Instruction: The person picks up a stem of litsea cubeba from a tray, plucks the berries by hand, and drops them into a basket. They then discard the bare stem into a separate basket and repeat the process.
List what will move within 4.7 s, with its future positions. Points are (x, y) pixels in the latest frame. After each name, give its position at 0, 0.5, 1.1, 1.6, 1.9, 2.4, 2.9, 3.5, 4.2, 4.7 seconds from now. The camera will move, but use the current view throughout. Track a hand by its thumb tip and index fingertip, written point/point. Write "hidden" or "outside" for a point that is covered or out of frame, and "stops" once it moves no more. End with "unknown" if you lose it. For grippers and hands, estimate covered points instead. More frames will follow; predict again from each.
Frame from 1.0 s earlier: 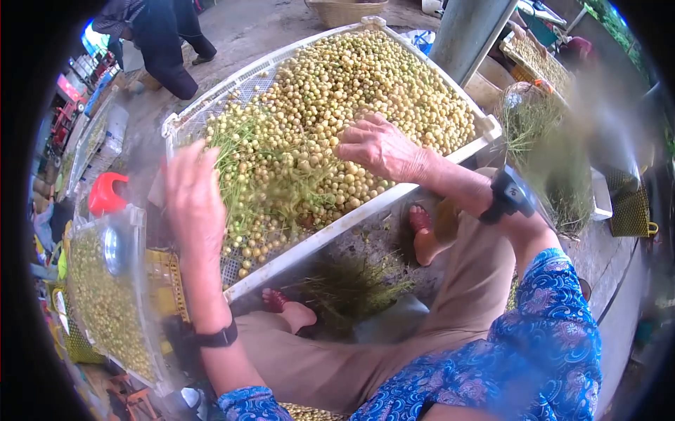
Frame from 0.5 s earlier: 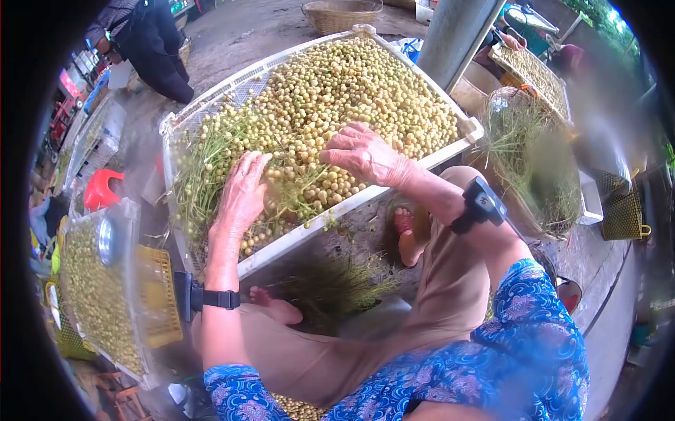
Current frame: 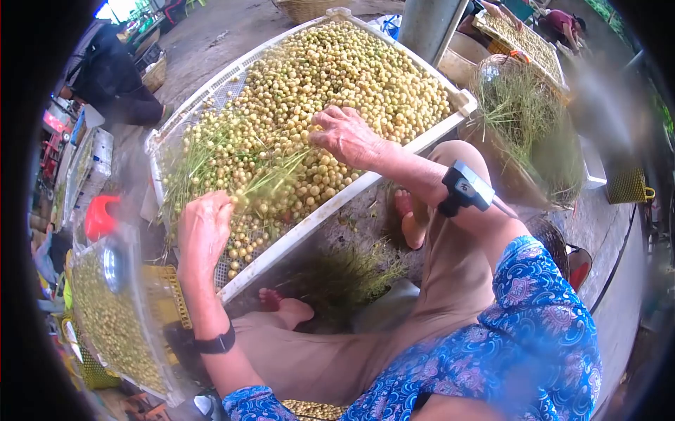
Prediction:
bunch of green litsea stems with berries: (269, 181) (234, 184) (269, 175) (274, 182) (268, 170) (257, 172) (282, 169) (300, 178) (310, 190) (323, 194)
left hand: (229, 205)/(228, 209) (219, 214)/(222, 218) (271, 189)/(278, 198) (293, 207)/(297, 210) (288, 199)/(292, 196) (274, 195)/(278, 193) (275, 206)/(286, 216) (286, 223)/(292, 245) (303, 239)/(305, 260) (305, 241)/(309, 260)
right hand: (323, 144)/(316, 138) (315, 137)/(309, 132) (306, 189)/(296, 184) (294, 175)/(284, 162) (288, 212)/(289, 201) (311, 223)/(285, 218) (332, 123)/(328, 125) (320, 129)/(321, 140) (330, 166)/(320, 173) (337, 150)/(330, 158)

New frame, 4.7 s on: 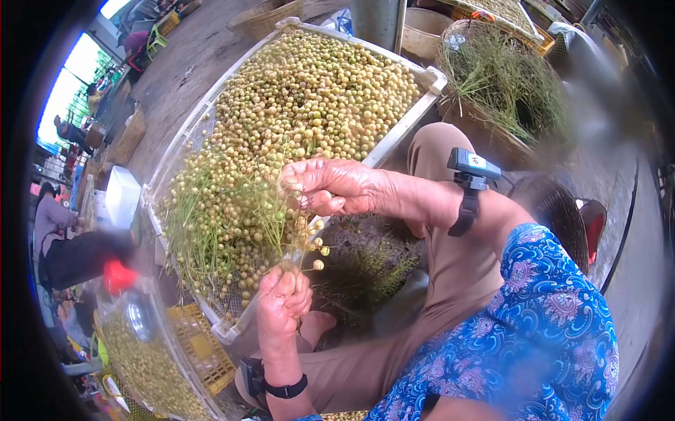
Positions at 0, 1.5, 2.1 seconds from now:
bunch of green litsea stems with berries: (287, 226) (293, 237) (301, 234)
left hand: (285, 271)/(295, 286) (288, 283)/(298, 295) (296, 283)/(304, 294)
right hand: (292, 179)/(288, 188) (297, 186)/(288, 208) (312, 160)/(302, 171)

